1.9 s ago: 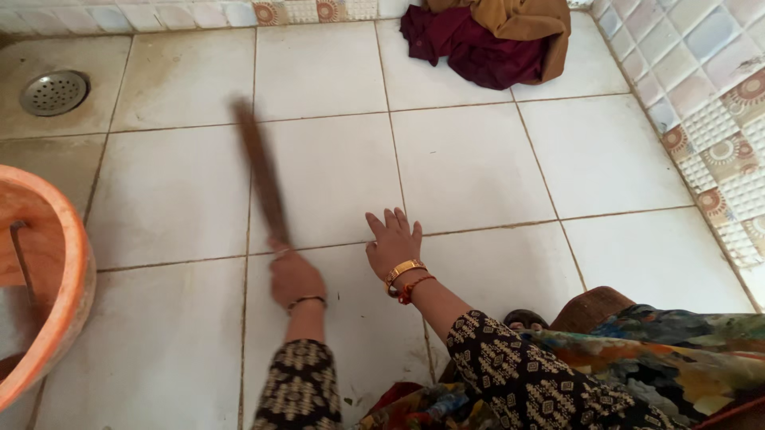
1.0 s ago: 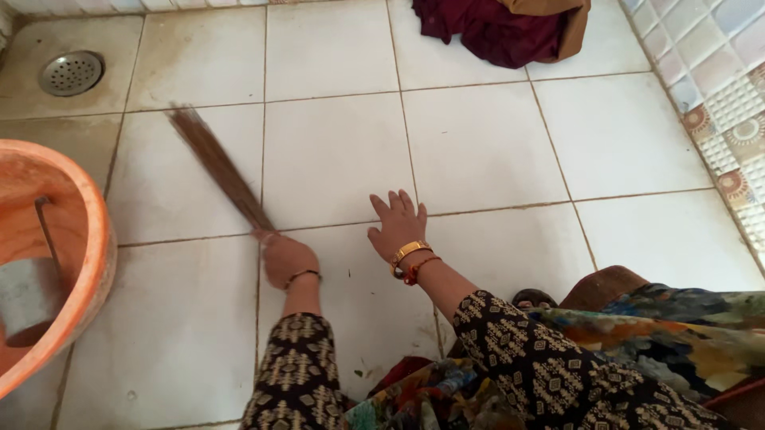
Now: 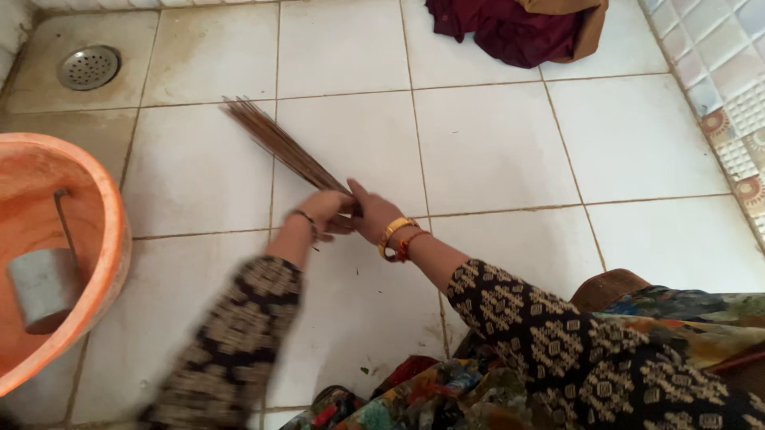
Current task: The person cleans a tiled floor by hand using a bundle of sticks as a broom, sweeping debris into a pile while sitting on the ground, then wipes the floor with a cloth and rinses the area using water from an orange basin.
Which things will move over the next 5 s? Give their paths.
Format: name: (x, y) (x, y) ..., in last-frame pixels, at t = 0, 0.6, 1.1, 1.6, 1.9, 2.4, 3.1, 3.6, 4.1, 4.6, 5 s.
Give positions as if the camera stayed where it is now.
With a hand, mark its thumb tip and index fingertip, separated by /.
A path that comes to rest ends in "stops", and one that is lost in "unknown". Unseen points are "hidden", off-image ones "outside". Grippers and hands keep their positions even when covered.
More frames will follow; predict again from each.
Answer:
bundled stick broom: (293, 155) (243, 185) (231, 201) (233, 196) (262, 162) (254, 148) (308, 160) (320, 139) (306, 146) (265, 175) (320, 137)
left hand: (352, 200)/(355, 212) (263, 246)/(252, 198) (239, 244)/(220, 198) (242, 250)/(220, 200) (247, 253)/(225, 205) (251, 259)/(233, 210) (252, 261)/(236, 213) (254, 262)/(240, 214) (254, 254)/(242, 204) (251, 256)/(240, 207) (247, 260)/(233, 211)
right hand: (353, 221)/(349, 179) (328, 247)/(304, 208) (333, 245)/(304, 216) (325, 250)/(296, 219) (315, 229)/(301, 192) (312, 214)/(300, 179) (354, 223)/(345, 190) (368, 211)/(360, 171) (355, 213)/(344, 171) (346, 226)/(324, 195) (361, 206)/(350, 168)

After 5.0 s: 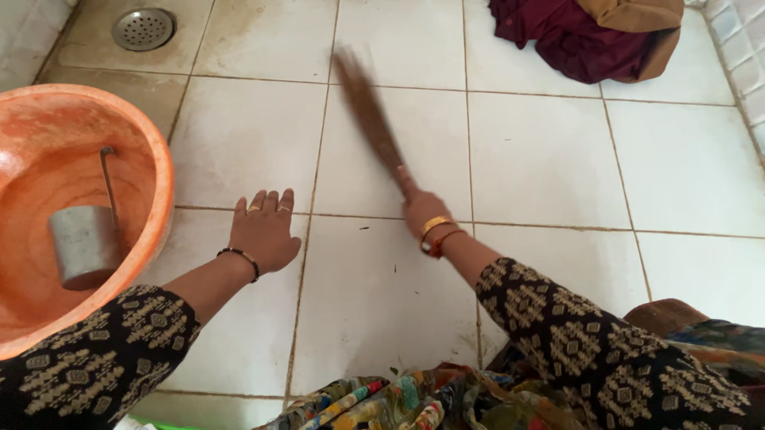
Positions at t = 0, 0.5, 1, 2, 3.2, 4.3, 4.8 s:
bundled stick broom: (378, 129) (380, 123) (316, 166) (323, 163) (324, 167) (317, 169) (354, 154)
left hand: (292, 241)/(285, 191) (295, 239)/(287, 189) (291, 241)/(284, 190) (297, 237)/(293, 189) (287, 241)/(290, 194) (312, 234)/(295, 179) (331, 213)/(329, 152)
right hand: (408, 203)/(402, 164) (412, 201)/(414, 159) (390, 230)/(370, 194) (394, 227)/(377, 192) (385, 236)/(369, 201) (395, 229)/(374, 193) (415, 216)/(402, 182)

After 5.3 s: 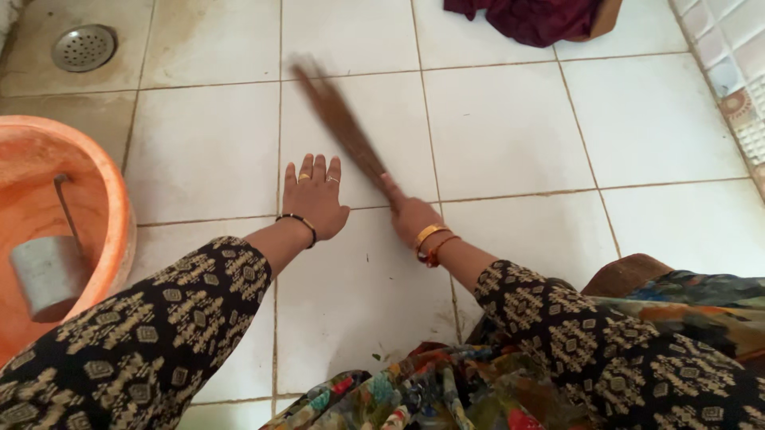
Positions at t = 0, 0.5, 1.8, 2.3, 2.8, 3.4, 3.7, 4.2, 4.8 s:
bundled stick broom: (353, 139) (345, 134) (361, 128) (363, 121) (350, 140) (318, 183) (378, 119) (306, 171) (262, 120)
left hand: (343, 209)/(333, 157) (325, 202)/(329, 155) (307, 197)/(314, 152) (304, 197)/(311, 150) (306, 199)/(311, 149) (306, 193)/(312, 148) (297, 199)/(303, 152) (282, 202)/(277, 147) (188, 182)/(136, 138)
right hand: (399, 211)/(388, 171) (394, 206)/(387, 168) (409, 201)/(401, 162) (407, 195)/(401, 155) (402, 205)/(391, 165) (384, 234)/(360, 200) (419, 197)/(414, 157) (380, 225)/(358, 190) (303, 203)/(287, 161)

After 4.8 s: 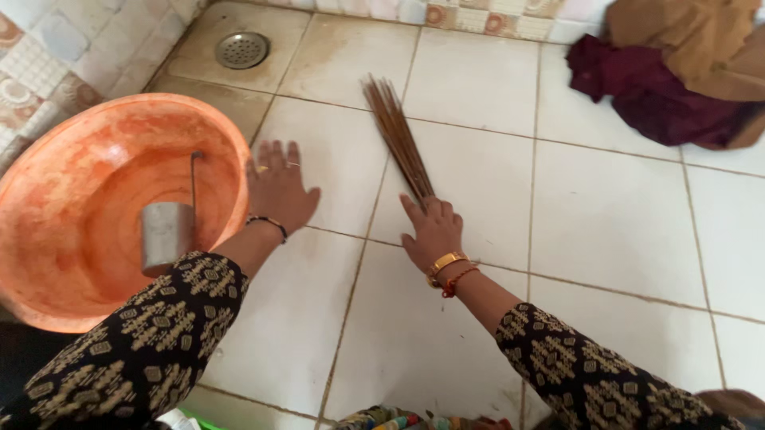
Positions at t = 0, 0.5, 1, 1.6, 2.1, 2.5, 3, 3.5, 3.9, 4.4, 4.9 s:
bundled stick broom: (406, 158) (369, 135) (369, 135) (369, 135) (369, 135) (369, 135) (435, 171) (424, 169) (439, 159) (616, 219) (523, 214)
steel dipper mug with long handle: (169, 236) (169, 236) (155, 228) (163, 134) (390, 141) (472, 92) (278, 96) (193, 199) (216, 199) (190, 189) (190, 189)
left hand: (316, 191)/(289, 143) (229, 152)/(198, 152) (181, 198)/(106, 180) (176, 118)/(110, 94) (436, 176)/(461, 81) (522, 128)/(590, 75) (298, 100)/(254, 62) (208, 173)/(158, 159) (243, 162)/(173, 135) (444, 244)/(463, 183) (420, 257)/(429, 205)
right hand: (406, 238)/(405, 195) (300, 205)/(287, 159) (312, 204)/(305, 163) (343, 196)/(344, 156) (486, 177)/(481, 182) (530, 150)/(521, 152) (443, 253)/(456, 215) (440, 250)/(450, 214) (449, 246)/(462, 210) (560, 291)/(581, 257) (515, 293)/(531, 251)

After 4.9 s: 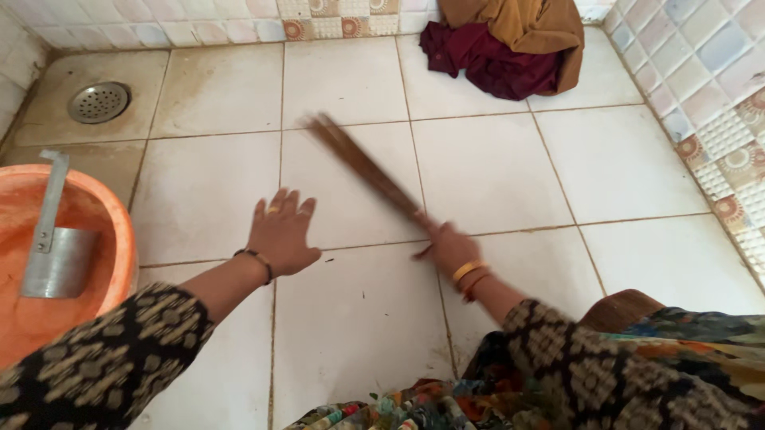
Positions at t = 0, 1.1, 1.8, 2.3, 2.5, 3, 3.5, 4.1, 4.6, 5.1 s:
bundled stick broom: (380, 182) (357, 133) (398, 158) (267, 191) (268, 226) (233, 215) (299, 291) (258, 272) (213, 218) (225, 243)
orange plastic basin: (30, 281) (30, 281) (30, 281) (30, 281) (30, 281) outside outside outside stops
left hand: (315, 253)/(309, 199) (266, 278)/(248, 230) (267, 279)/(249, 232) (256, 279)/(241, 228) (188, 267)/(194, 222) (100, 287)/(100, 250) (96, 278)/(99, 244) (154, 277)/(156, 235) (177, 281)/(179, 239) (181, 275)/(184, 234)
right hand: (420, 256)/(423, 213) (385, 213)/(385, 173) (431, 245)/(432, 203) (371, 249)/(350, 210) (398, 252)/(373, 220) (375, 245)/(352, 213) (439, 241)/(407, 233) (374, 237)/(353, 230) (328, 207)/(317, 188) (351, 228)/(341, 211)

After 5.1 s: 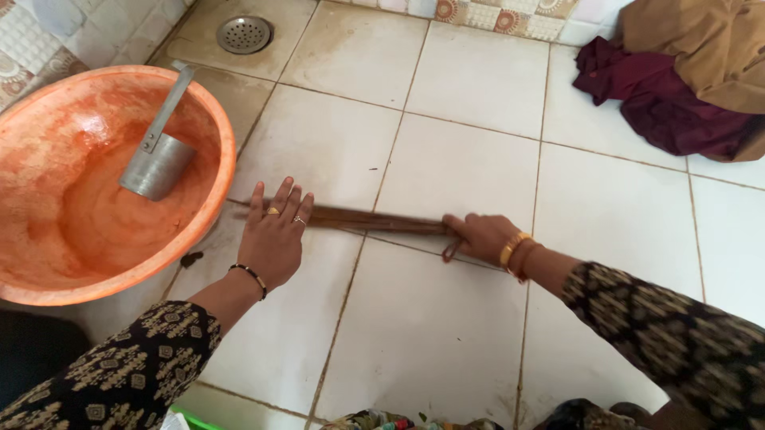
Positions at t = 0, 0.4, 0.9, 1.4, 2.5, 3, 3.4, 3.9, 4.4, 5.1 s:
bundled stick broom: (359, 221) (377, 152) (385, 165) (432, 139) (339, 183) (331, 162) (336, 153) (339, 169) (328, 299) (321, 260)
left hand: (292, 231)/(306, 194) (300, 227)/(313, 189) (300, 227)/(313, 188) (303, 220)/(313, 183) (295, 224)/(304, 181) (292, 228)/(304, 186) (291, 229)/(304, 190) (291, 231)/(303, 192) (304, 243)/(320, 205) (306, 237)/(314, 204)
right hand: (455, 241)/(448, 221) (434, 220)/(432, 193) (412, 249)/(409, 207) (445, 221)/(452, 184) (414, 241)/(394, 207) (401, 214)/(376, 187) (398, 203)/(375, 178) (409, 221)/(388, 194) (418, 309)/(387, 292) (416, 272)/(379, 260)

